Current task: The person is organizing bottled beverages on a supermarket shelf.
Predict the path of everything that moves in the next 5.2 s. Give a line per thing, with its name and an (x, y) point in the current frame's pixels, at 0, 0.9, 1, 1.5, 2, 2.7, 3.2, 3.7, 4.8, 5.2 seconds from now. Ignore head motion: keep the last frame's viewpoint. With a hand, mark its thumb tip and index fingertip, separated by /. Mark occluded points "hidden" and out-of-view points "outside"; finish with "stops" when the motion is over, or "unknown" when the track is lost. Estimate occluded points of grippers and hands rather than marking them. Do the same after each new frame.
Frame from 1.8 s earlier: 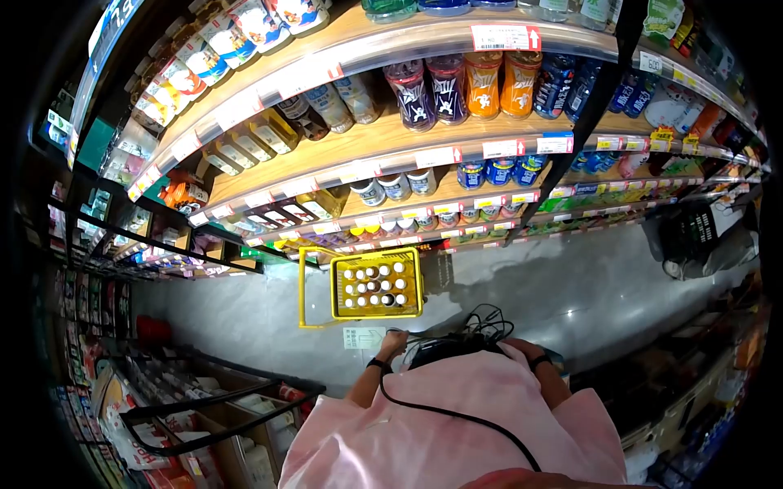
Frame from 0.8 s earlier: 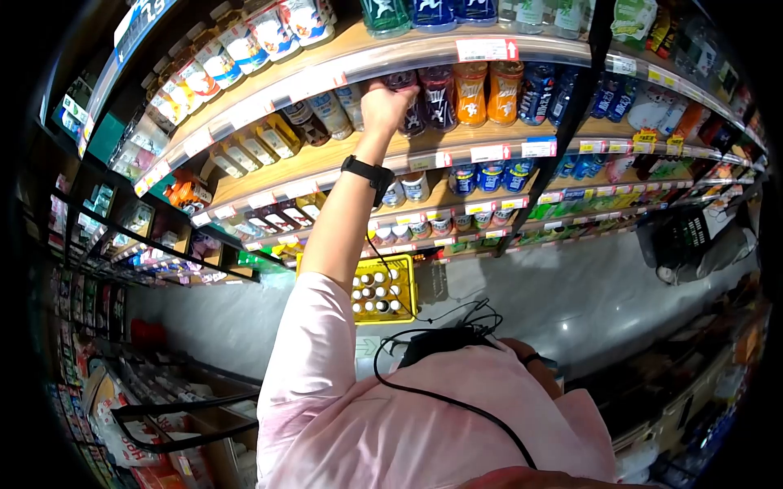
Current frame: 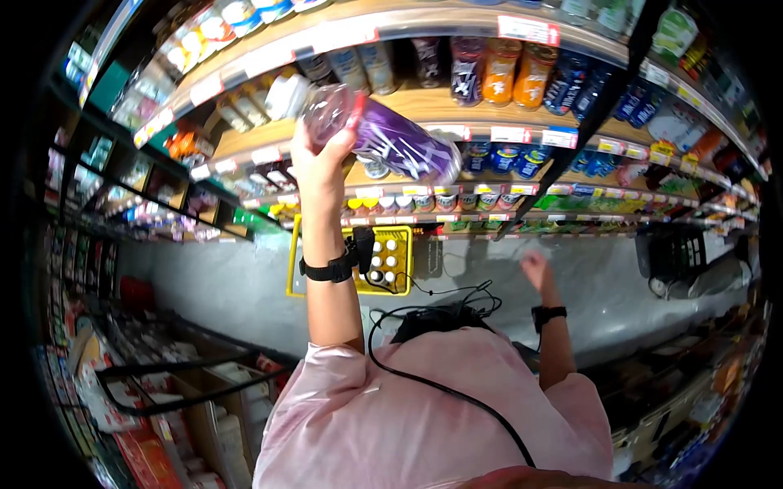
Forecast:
purple sports drink bottle: (377, 132) (415, 170) (416, 170) (424, 186) (399, 143) (419, 76) (420, 72) (426, 69) (436, 65) (435, 66)
left hand: (347, 133)/(326, 98) (340, 112)/(382, 133) (346, 111)/(384, 137) (382, 149)/(406, 150) (391, 134)/(394, 130) (424, 62)/(404, 54) (432, 83)/(406, 77) (431, 83)/(409, 80) (428, 84)/(408, 75) (426, 84)/(409, 84)
right hand: (518, 271)/(522, 268) (455, 266)/(441, 207) (458, 264)/(443, 208) (476, 256)/(467, 202) (528, 237)/(515, 221) (488, 332)/(489, 334) stops

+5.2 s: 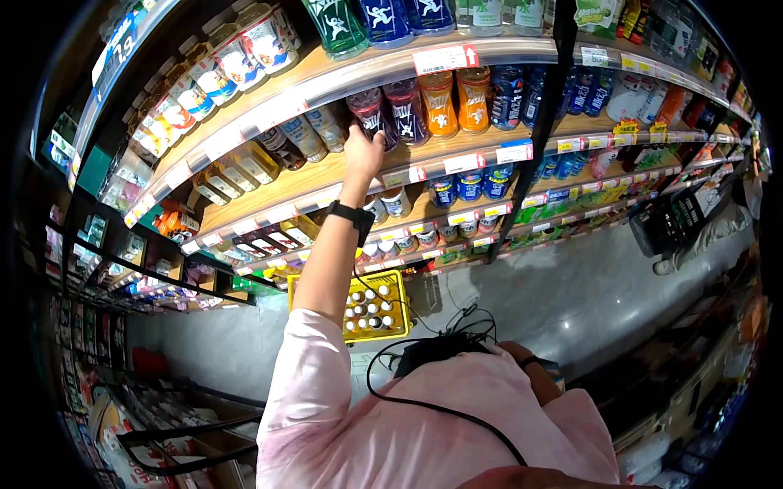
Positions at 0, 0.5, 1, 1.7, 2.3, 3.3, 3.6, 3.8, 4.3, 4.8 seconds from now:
purple sports drink bottle: (371, 116) (400, 143) stops
purple sports drink bottle: (406, 111) (411, 112) (411, 111) (411, 177) (416, 219) (426, 228) (398, 141) (399, 128) (412, 116) (412, 114)
left hand: (378, 129)/(362, 132) (411, 90)/(394, 82) (413, 92)/(405, 84) (372, 126)/(367, 104) (371, 129)/(376, 128) (400, 168)/(397, 164) (359, 115)/(354, 111) (356, 101)/(348, 102) (404, 84)/(387, 93) (400, 76)/(390, 83)
right hand: (493, 353)/(495, 352) (492, 355)/(494, 354) (496, 358)/(497, 356) (527, 255)/(527, 243) (456, 297)/(458, 233) (467, 282)/(458, 240) (497, 291)/(491, 282) (497, 325)/(492, 325) (493, 338)/(493, 344) (493, 357)/(495, 358)

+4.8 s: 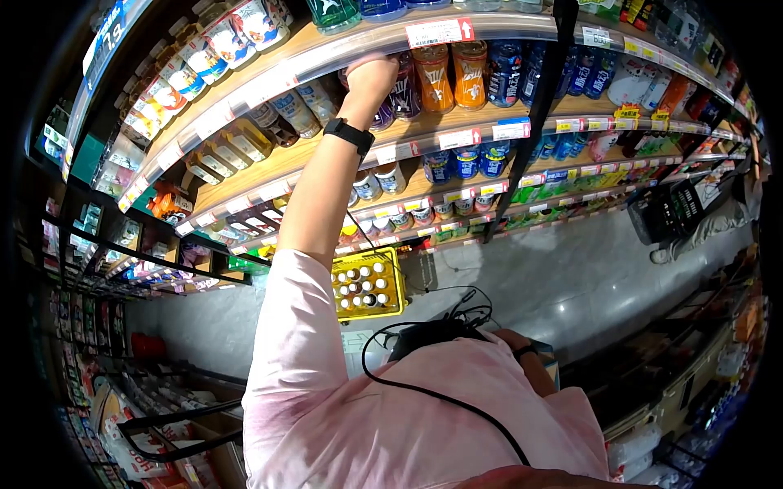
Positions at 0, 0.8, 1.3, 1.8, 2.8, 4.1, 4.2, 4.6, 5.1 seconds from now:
purple sports drink bottle: (405, 88) (409, 90) (473, 84) stops
orange sports drink bottle: (434, 78) (434, 78) (441, 72) (438, 87) (428, 178) (466, 126) (452, 106) (450, 81) (445, 84)
left hand: (393, 50)/(383, 58) (404, 49)/(387, 46) (458, 81)/(443, 57) (444, 54)/(434, 50) (386, 94)/(380, 85) (435, 73)/(434, 71) (417, 61)/(417, 61) (424, 43)/(422, 37) (439, 48)/(440, 32)
right hand: (487, 337)/(489, 338) (487, 338)/(489, 337) (488, 339)/(487, 336) (489, 337)/(490, 337) (496, 238)/(451, 194) (518, 241)/(498, 236) (508, 272)/(503, 267) (489, 338)/(490, 336) (489, 342)/(487, 341)

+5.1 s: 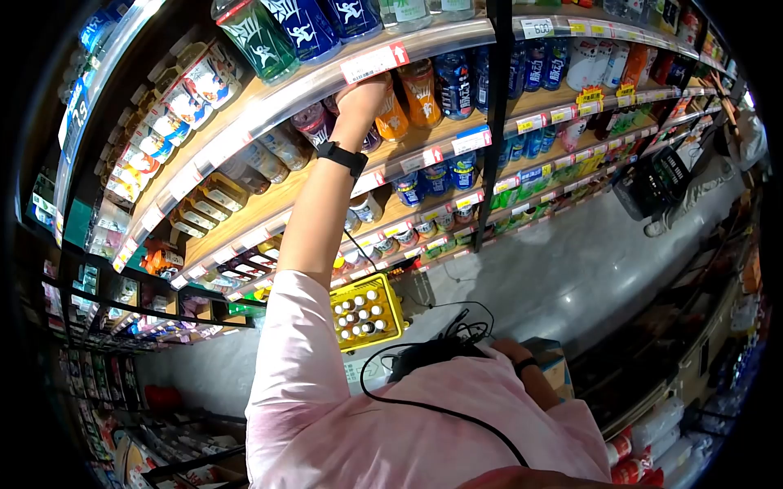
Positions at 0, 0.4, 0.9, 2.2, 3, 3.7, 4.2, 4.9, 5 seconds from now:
orange sports drink bottle: (389, 112) (393, 106) (372, 96) stops
orange sports drink bottle: (421, 93) (421, 93) (424, 95) (407, 188) (427, 164) (418, 105) (422, 97) stops
left hand: (382, 76)/(382, 59) (380, 66)/(371, 50) (416, 75)/(404, 75) (354, 107)/(368, 98) (430, 143)/(410, 121) (423, 84)/(402, 73) (422, 63)/(418, 53) (420, 51)/(419, 45) (423, 61)/(416, 54)
right hand: (489, 351)/(488, 350) (487, 347)/(488, 348) (486, 349)/(487, 349) (485, 242)/(475, 217) (452, 222)/(450, 199) (489, 328)/(490, 333) (487, 334)/(488, 339) stops

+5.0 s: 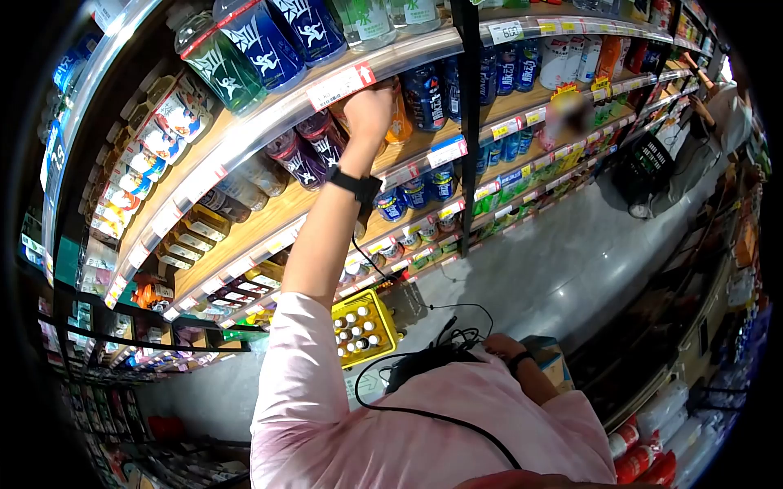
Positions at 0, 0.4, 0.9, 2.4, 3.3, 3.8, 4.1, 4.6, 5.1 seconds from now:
pale drink bottle with white illustrated label: (179, 114) (179, 114) (179, 114) (179, 114) (179, 114) (179, 114) (178, 111) (141, 134) (155, 373)
left hand: (390, 78)/(384, 72) (377, 280)/(379, 284) (366, 386)/(372, 386) (394, 370)/(394, 371) (319, 410)/(321, 415) (315, 413)/(319, 413) (310, 421)/(315, 421) (266, 397)/(270, 397) (146, 378)/(134, 345)
right hand: (480, 345)/(484, 347) (500, 272)/(501, 262) (416, 136)/(437, 109) (481, 343)/(484, 341) (311, 309)/(310, 297) (158, 144)/(177, 81) (181, 130)/(196, 103) (147, 154)/(145, 111) (179, 389)/(155, 355)

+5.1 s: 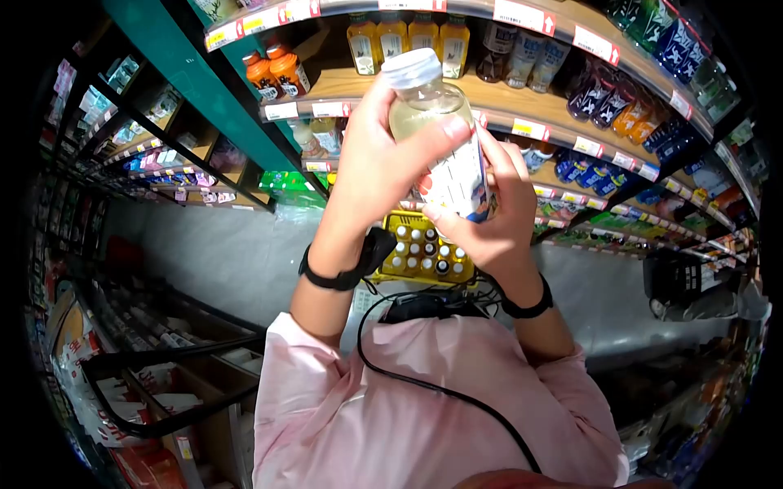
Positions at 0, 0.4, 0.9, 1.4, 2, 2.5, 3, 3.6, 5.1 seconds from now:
pale drink bottle with white illustrated label: (443, 147) (432, 148) (491, 158) (619, 5) outside outside outside outside hidden
pale drink bottle with white illustrated label: outside outside outside outside outside outside outside outside (473, 169)
left hand: (456, 142)/(425, 71) (408, 72)/(422, 76) (525, 151)/(502, 84) (383, 218)/(383, 208) (359, 320)/(358, 322) (365, 301)/(368, 304) (368, 311)/(370, 312) (376, 310)/(378, 313) (475, 134)/(516, 151)
right hand: (437, 208)/(482, 122) (457, 228)/(479, 151) (485, 210)/(512, 128) (628, 8)/outside outside outside outside outside (514, 239)/(531, 193)

